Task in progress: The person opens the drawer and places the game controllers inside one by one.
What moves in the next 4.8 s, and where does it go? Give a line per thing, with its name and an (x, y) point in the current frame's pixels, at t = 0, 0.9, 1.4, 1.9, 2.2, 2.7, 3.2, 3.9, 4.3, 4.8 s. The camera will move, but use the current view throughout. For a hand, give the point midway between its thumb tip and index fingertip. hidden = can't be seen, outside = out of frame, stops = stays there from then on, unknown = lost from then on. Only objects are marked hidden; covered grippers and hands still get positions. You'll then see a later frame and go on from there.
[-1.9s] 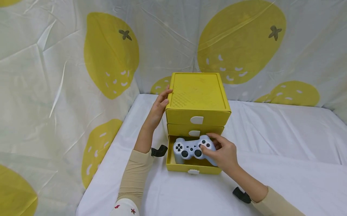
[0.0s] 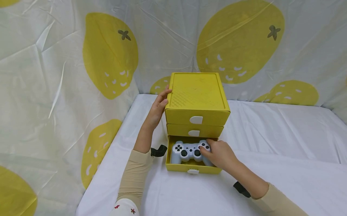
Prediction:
yellow drawer with white handle: (193, 160) (193, 160) (193, 160) (193, 160) (193, 160) (193, 160) (194, 160) (194, 159) (194, 155) (194, 150)
right hand: (208, 150) (209, 152) (209, 153) (207, 157) (201, 171) (200, 172) (200, 175) (200, 172) (200, 166) (199, 159)

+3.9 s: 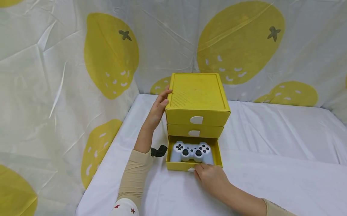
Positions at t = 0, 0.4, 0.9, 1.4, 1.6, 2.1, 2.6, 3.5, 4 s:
yellow drawer with white handle: (194, 159) (194, 155) (194, 151) (194, 148) (194, 147) (194, 144) stops
right hand: (200, 172) (200, 166) (199, 160) (200, 155) (200, 154) (200, 150) (200, 146) (201, 146) unknown

